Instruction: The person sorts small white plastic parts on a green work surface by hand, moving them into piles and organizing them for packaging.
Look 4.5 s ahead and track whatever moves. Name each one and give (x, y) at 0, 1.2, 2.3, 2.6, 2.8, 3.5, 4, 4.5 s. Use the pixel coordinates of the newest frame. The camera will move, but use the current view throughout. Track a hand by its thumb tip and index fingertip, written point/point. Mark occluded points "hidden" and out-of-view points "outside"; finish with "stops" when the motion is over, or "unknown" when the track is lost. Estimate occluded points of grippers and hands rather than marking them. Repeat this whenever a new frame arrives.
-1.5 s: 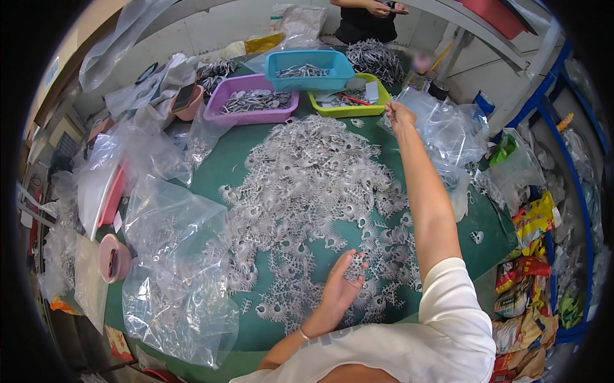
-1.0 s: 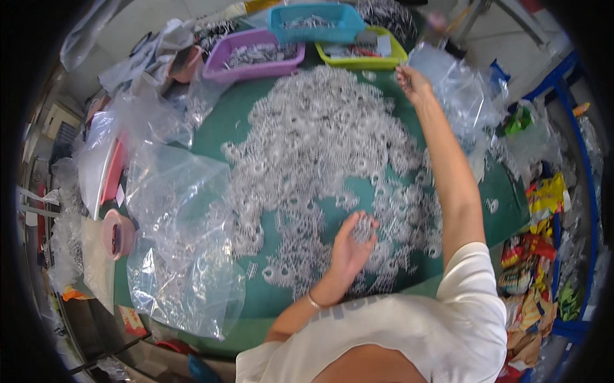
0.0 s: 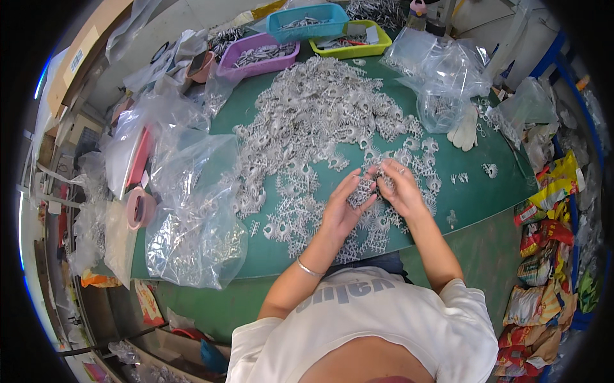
bunch of white plastic sprigs: (363, 191) (317, 206) (317, 209) (320, 213) (317, 213) (313, 217) (320, 216) (311, 219)
left hand: (354, 179)/(357, 170) (311, 196)/(309, 186) (315, 217)/(321, 184) (313, 210)/(323, 189) (311, 206)/(318, 190) (310, 214)/(313, 191) (309, 215)/(313, 193) (297, 213)/(310, 192)
right hand: (385, 165)/(380, 167) (356, 204)/(356, 181) (338, 211)/(333, 192) (344, 212)/(339, 197) (343, 215)/(340, 206) (346, 221)/(343, 213) (358, 202)/(357, 193) (350, 211)/(347, 206)

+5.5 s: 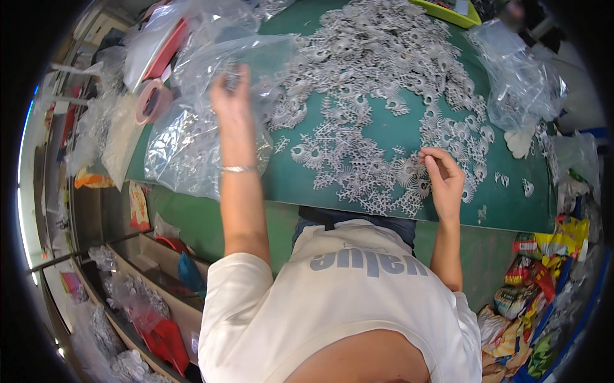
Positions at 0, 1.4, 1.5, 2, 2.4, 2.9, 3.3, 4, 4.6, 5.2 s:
small bunch of white plastic sprigs: hidden hidden hidden (420, 156) (438, 156) (424, 161) (451, 157) (515, 190) (518, 194) (484, 169)
left hand: (221, 71)/(226, 68) (381, 157)/(385, 149) (384, 150)/(386, 144) (412, 162)/(417, 147) (402, 146)/(407, 141) (411, 157)/(417, 140) (405, 158)/(408, 138) (395, 167)/(401, 151) (390, 167)/(395, 150) (413, 154)/(424, 143)
right hand: (427, 159)/(423, 151) (415, 155)/(414, 150) (425, 154)/(420, 152) (434, 152)/(425, 146) (450, 154)/(438, 140) (440, 160)/(426, 146) (459, 150)/(455, 143) (516, 185)/(514, 180) (516, 191)/(517, 190) (477, 174)/(484, 168)

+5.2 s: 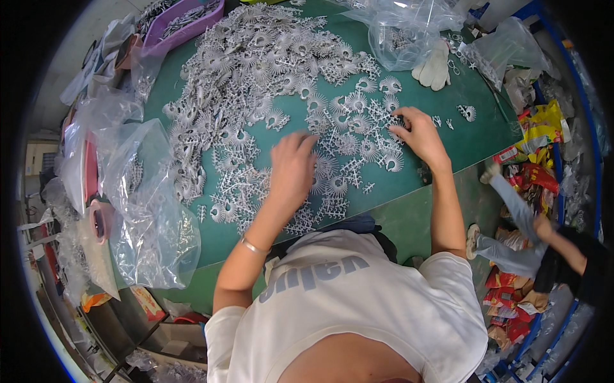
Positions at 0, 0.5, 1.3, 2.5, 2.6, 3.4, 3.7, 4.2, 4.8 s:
small bunch of white plastic sprigs: (400, 122) (400, 119) (401, 113) (413, 147) (411, 153) (400, 180) (387, 170) (367, 179) (378, 182)
left hand: (312, 156)/(315, 140) (329, 133)/(334, 129) (345, 117)/(336, 97) (356, 170)/(355, 158) (354, 167)/(353, 157) (345, 180)/(351, 167) (306, 147)/(309, 145) (316, 167)/(316, 157) (324, 185)/(330, 167)
right hand: (396, 131)/(400, 121) (376, 122)/(374, 112) (384, 106)/(377, 105) (418, 130)/(409, 131) (409, 140)/(401, 139) (398, 160)/(394, 164) (368, 165)/(366, 161) (347, 173)/(344, 181) (355, 179)/(353, 187)

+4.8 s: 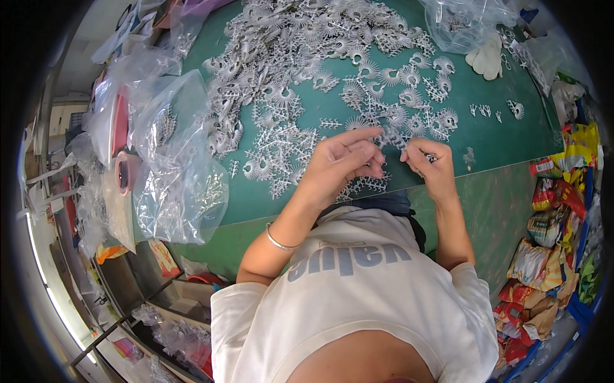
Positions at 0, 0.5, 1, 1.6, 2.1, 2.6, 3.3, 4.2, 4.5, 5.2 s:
handful of white plastic sprigs: hidden hidden hidden hidden hidden (362, 126) (346, 119) (370, 139) (372, 141) (367, 144)
small bunch of white plastic sprigs: (427, 158) (397, 170) (411, 154) (452, 89) (453, 80) (450, 98) (445, 124) (423, 134) (427, 146) (452, 110)
left hand: (371, 150)/(379, 133) (361, 140)/(375, 138) (357, 152)/(366, 153) (377, 150)/(381, 135) (377, 144)/(380, 131) (378, 125)/(373, 122) (367, 118)/(363, 107) (367, 129)/(379, 116) (360, 122)/(384, 118) (347, 117)/(377, 110)
right hand: (404, 150)/(400, 160) (386, 151)/(384, 170) (387, 152)/(390, 147) (459, 74)/(446, 72) (456, 76)/(450, 67) (415, 135)/(417, 125) (428, 120)/(427, 106) (415, 135)/(410, 117) (428, 129)/(417, 120) (440, 101)/(440, 100)

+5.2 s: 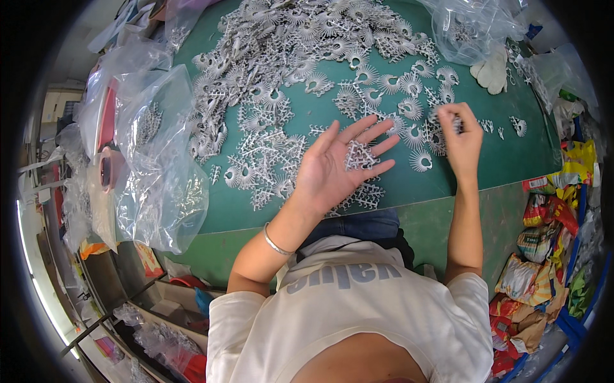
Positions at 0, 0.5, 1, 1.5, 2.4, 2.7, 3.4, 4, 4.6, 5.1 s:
handful of white plastic sprigs: (360, 156) hidden hidden hidden (310, 121) (316, 124) (318, 143) (344, 158) (378, 160) (302, 148)
small bunch of white plastic sprigs: (454, 124) (438, 125) (419, 152) (435, 143) (411, 104) (371, 88) (428, 102) (414, 135) (388, 153) (302, 148)
left hand: (339, 125)/(374, 119) (377, 133)/(378, 123) (373, 155)/(383, 142) (358, 134)/(355, 113) (311, 102)/(323, 102) (311, 107)/(327, 101) (315, 120)/(329, 119) (340, 135)/(359, 136) (350, 135)/(378, 135) (272, 137)/(281, 123)
right hand: (442, 113)/(441, 112) (423, 123)/(417, 116) (398, 153)/(395, 136) (439, 127)/(428, 120) (392, 85)/(382, 76) (359, 94)/(366, 84) (405, 93)/(406, 94) (392, 132)/(391, 118) (366, 159)/(370, 131) (352, 176)/(349, 148)

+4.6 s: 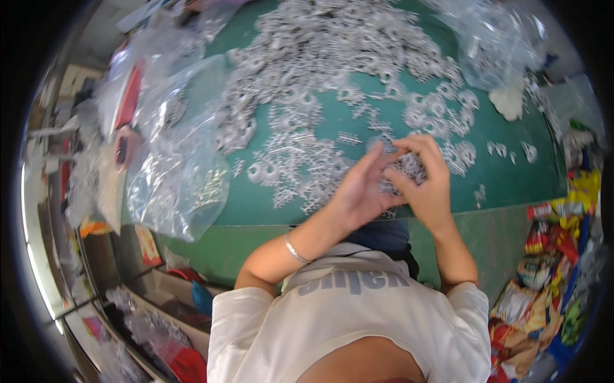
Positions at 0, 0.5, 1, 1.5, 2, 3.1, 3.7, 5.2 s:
handful of white plastic sprigs: (401, 173) (331, 153) (238, 123) (177, 109) stops
small bunch of white plastic sprigs: (411, 168) (331, 153) (238, 123) (177, 109) stops
few white plastic sprigs: hidden hidden hidden hidden (342, 110) (368, 120) (365, 107) hidden
few white plastic sprigs: hidden hidden hidden hidden (426, 116) (462, 120) (459, 131) (477, 135)
left hand: (380, 146)/(404, 150) (305, 138)/(316, 126) (200, 106)/(198, 99) (343, 152)/(349, 135) (353, 118)/(353, 106) (382, 125)/(374, 122) (364, 102)/(371, 94) (379, 102)/(377, 91)
right hand: (393, 170)/(400, 144) (378, 184)/(379, 157) (413, 168)/(412, 158) (389, 160)/(392, 143) (416, 119)/(410, 108) (456, 116)/(460, 112) (453, 131)/(462, 125) (470, 133)/(475, 129)

